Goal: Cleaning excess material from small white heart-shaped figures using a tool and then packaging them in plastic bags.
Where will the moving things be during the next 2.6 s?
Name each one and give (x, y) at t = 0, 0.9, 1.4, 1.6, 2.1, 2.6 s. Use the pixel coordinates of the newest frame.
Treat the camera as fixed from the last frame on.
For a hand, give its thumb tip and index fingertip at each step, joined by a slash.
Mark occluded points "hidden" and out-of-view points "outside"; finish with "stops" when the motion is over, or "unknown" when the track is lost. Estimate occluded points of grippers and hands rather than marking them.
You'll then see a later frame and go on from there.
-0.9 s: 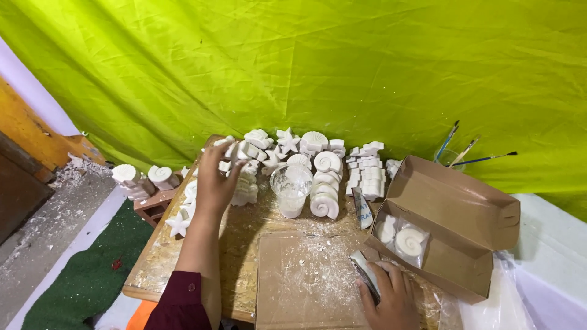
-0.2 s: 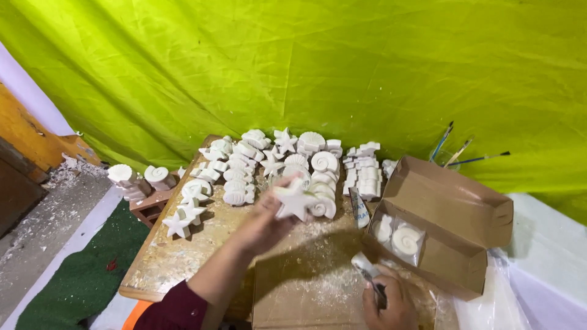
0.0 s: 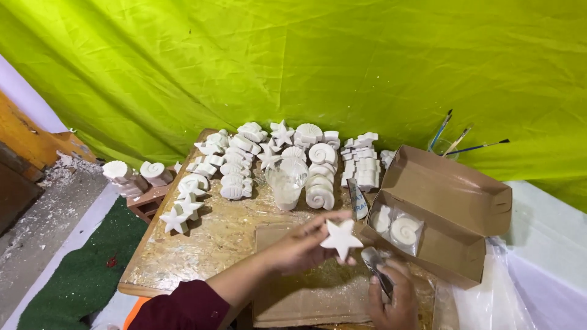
white plaster star: (341, 238) (351, 247) (348, 255) (348, 251) (347, 249) (335, 235)
folded gray sandpaper tool: (378, 270) (364, 273) (376, 266) (366, 272) (378, 267) (384, 272)
left hand: (327, 230)/(349, 216) (344, 240)/(362, 236) (345, 239)/(364, 248) (343, 236)/(365, 245) (350, 266)/(360, 241) (343, 259)/(348, 229)
right hand: (373, 282)/(382, 266) (359, 289)/(360, 268) (368, 281)/(370, 262) (359, 286)/(360, 267) (373, 280)/(374, 262) (380, 284)/(380, 268)

